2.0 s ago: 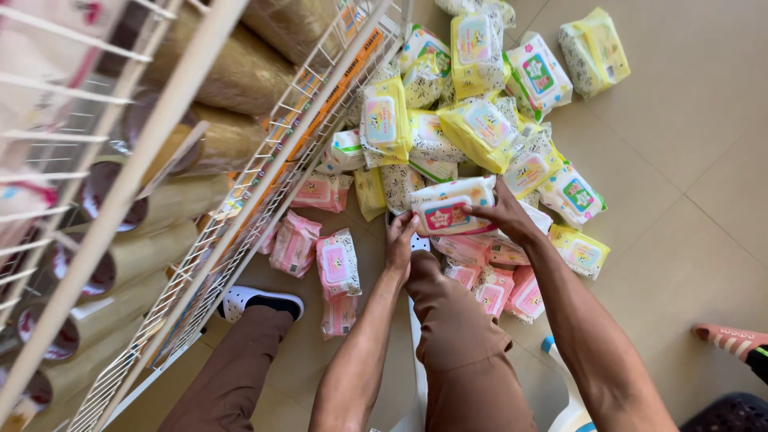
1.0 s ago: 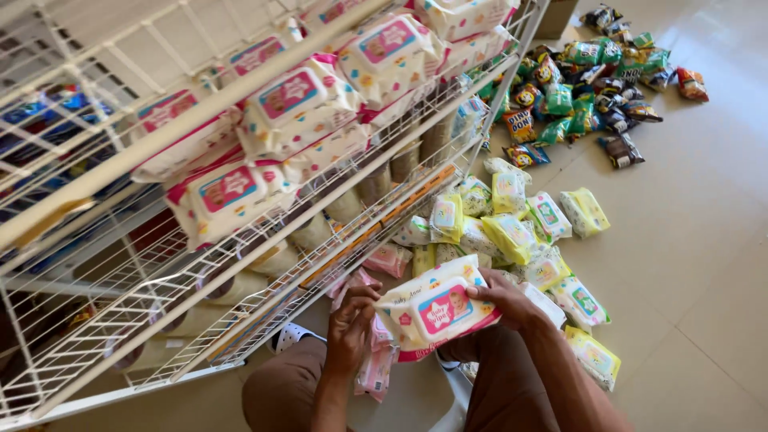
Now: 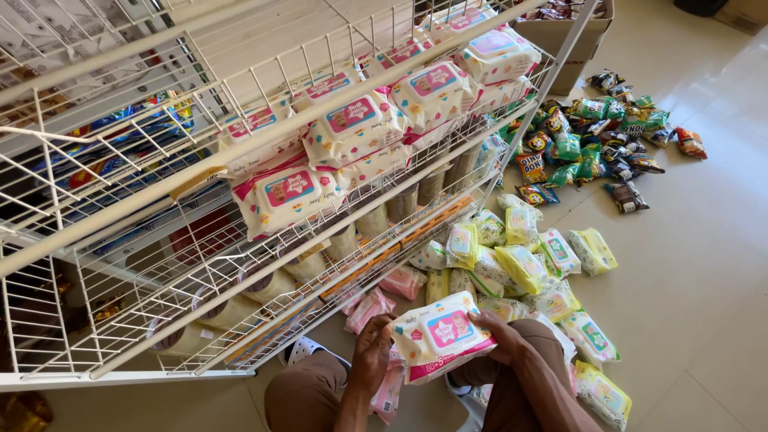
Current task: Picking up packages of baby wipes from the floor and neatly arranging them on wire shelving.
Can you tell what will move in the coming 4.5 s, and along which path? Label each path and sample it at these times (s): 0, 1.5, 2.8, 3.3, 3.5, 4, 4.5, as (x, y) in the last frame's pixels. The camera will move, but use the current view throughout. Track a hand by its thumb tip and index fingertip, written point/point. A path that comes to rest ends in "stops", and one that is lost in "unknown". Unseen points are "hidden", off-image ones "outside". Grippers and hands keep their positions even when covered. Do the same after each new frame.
white and magenta baby wipes pack: (442, 336) (439, 298) (365, 311) (365, 306) (367, 306) (385, 311) (406, 313)
left hand: (386, 329)/(391, 326) (386, 318)/(384, 314) (344, 311)/(343, 296) (346, 308)/(336, 297) (347, 309)/(337, 297) (372, 318)/(352, 303) (347, 319)/(364, 295)
right hand: (472, 314)/(456, 317) (471, 303)/(464, 303) (460, 307)/(455, 314) (405, 348)/(403, 357) (410, 347)/(413, 358) (424, 328)/(416, 314) (439, 301)/(432, 284)

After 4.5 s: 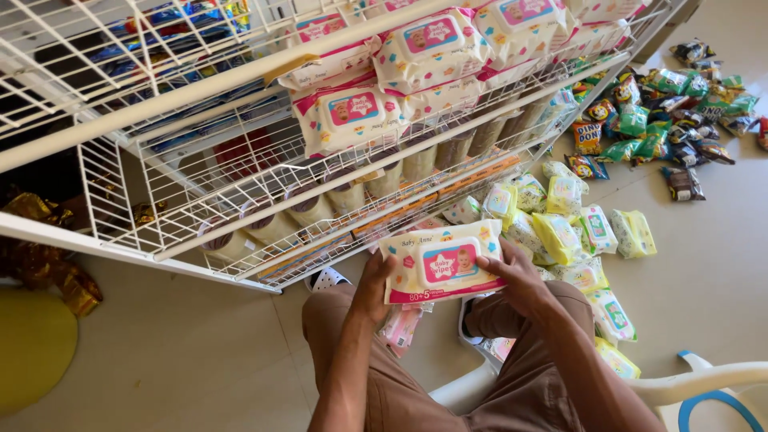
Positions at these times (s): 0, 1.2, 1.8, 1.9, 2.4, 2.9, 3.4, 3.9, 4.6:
white and magenta baby wipes pack: (443, 263) (320, 74) (323, 75) (322, 73) (331, 77) (344, 81) (343, 78) (344, 83) (355, 88)
left hand: (385, 257)/(401, 238) (292, 82)/(279, 67) (284, 80)/(279, 71) (285, 79)/(279, 70) (290, 81)/(282, 70) (323, 87)/(319, 78) (326, 81)/(326, 84) (329, 84)/(323, 90) (407, 188)/(405, 181)
right hand: (483, 257)/(473, 240) (369, 114)/(364, 96) (342, 138)/(348, 124) (345, 138)/(348, 123) (408, 89)/(400, 79) (424, 95)/(406, 54) (343, 101)/(353, 61) (350, 100)/(365, 57) (491, 167)/(489, 148)

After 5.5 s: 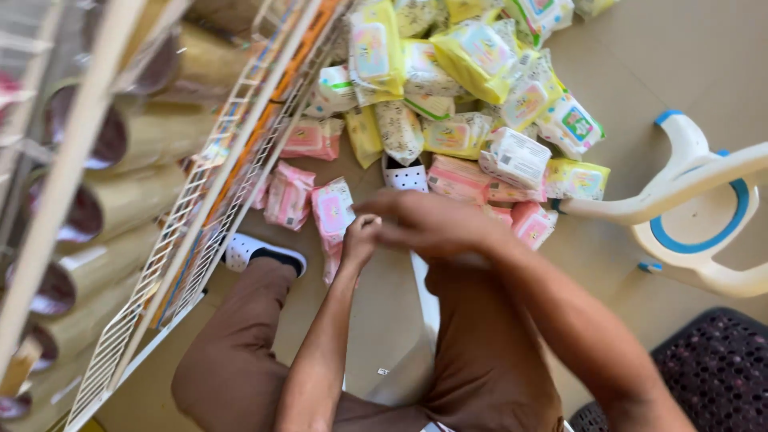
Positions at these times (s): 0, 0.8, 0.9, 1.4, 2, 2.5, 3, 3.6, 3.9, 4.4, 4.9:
white and magenta baby wipes pack: (516, 158) (542, 163) (540, 160) (559, 151) (491, 278) outside outside outside outside outside outside
left hand: (379, 219)/(379, 218) (508, 184)/(491, 162) (509, 181)/(490, 158) (504, 169)/(484, 144) (453, 232)/(443, 172) (345, 328)/(355, 256) (332, 395)/(372, 332) (352, 414)/(391, 341) (367, 413)/(405, 346) outside/(420, 375) (362, 418)/(396, 345)
right hand: (370, 234)/(357, 206) (541, 184)/(546, 181) (534, 186)/(531, 184) (540, 183)/(563, 168) (500, 252)/(548, 217) (395, 403)/(364, 401) (423, 424)/(400, 402) (455, 405)/(454, 401) (475, 383)/(482, 387) (441, 416)/(423, 379) (430, 376)/(413, 354)

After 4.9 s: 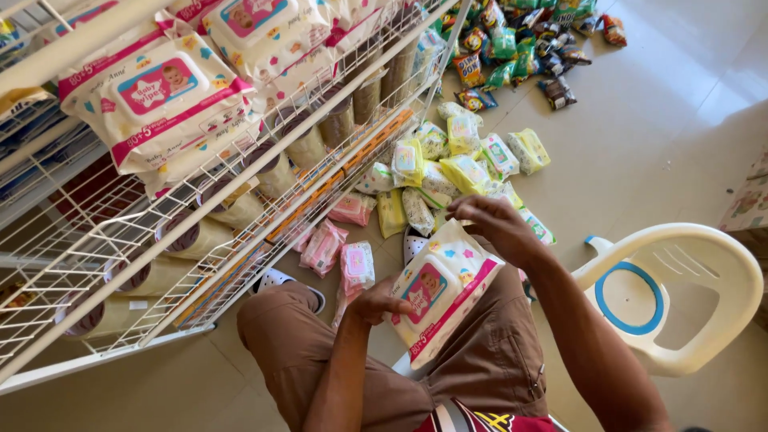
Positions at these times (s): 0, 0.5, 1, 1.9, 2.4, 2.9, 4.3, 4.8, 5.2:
white and magenta baby wipes pack: (442, 289) (442, 254) (468, 230) (467, 220) (469, 208) (473, 215) (366, 233) (278, 185) (306, 62)
left hand: (404, 311)/(424, 284) (417, 267)/(425, 242) (417, 252)/(415, 240) (408, 245)/(413, 244) (437, 250)/(428, 248) (422, 248)/(418, 255) (336, 245)/(328, 223) (242, 200)/(237, 176) (276, 83)/(266, 59)
right hand: (464, 217)/(452, 222) (461, 251)/(448, 239) (488, 237)/(475, 218) (491, 218)/(478, 209) (485, 217)/(479, 205) (492, 225)/(487, 217) (394, 217)/(400, 206) (307, 165)/(315, 153) (356, 57)/(357, 51)

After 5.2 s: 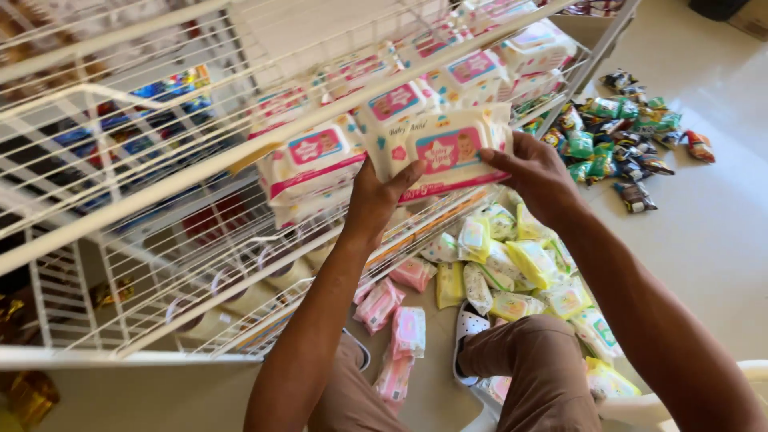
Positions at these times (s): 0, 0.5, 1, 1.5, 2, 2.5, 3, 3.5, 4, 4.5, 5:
white and magenta baby wipes pack: (442, 151) (515, 67) (518, 7) (516, 4) (527, 8) hidden hidden hidden hidden hidden hidden
pink cow-print wipes pack: hidden hidden hidden hidden hidden (574, 408) (574, 408) (574, 408) (585, 400) (577, 377) (595, 283)
left hand: (420, 165)/(409, 145) (500, 86)/(484, 73) (525, 58)/(508, 44) (486, 69)/(472, 56) (511, 38)/(494, 28) (555, 215)/(555, 209) (486, 353)/(484, 356) (480, 349)/(475, 351) (486, 349)/(482, 352) (488, 353)/(483, 352) (551, 322)/(541, 307)
right hand: (486, 153)/(480, 146) (554, 59)/(563, 51) (537, 21)/(555, 2) (505, 57)/(531, 13) (526, 76)/(543, 34) (584, 171)/(588, 156) (587, 329)/(590, 320) outside (553, 426)/outside (543, 406)/(559, 417) (563, 320)/(555, 317)

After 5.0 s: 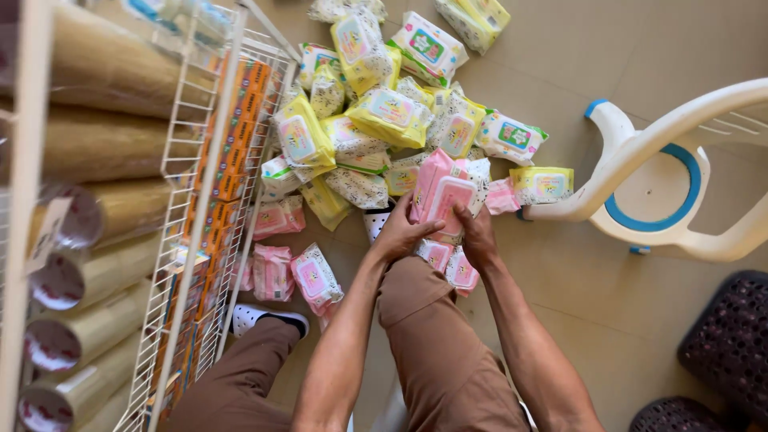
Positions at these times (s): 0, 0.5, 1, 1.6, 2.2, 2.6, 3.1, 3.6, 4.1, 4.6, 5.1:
pink cow-print wipes pack: (449, 194) (357, 369) outside outside outside outside outside outside outside outside (324, 402)
left hand: (442, 221)/(433, 187) (344, 315)/(352, 251) (255, 409)/(273, 358) (278, 396)/(290, 353) (306, 380)/(313, 337) (293, 381)/(308, 347) (283, 386)/(305, 357) (279, 380)/(290, 339) (275, 372)/(271, 352) (286, 412)/(288, 401) (304, 388)/(334, 380)
right hand: (458, 204)/(453, 190) (426, 269)/(424, 220) (355, 366)/(342, 344) (376, 322)/(365, 307) (393, 317)/(373, 304) (379, 316)/(372, 314) (371, 341)/(376, 345) (373, 321)/(351, 315) (370, 337)/(354, 305) (385, 332)/(366, 297) (386, 311)/(371, 277)

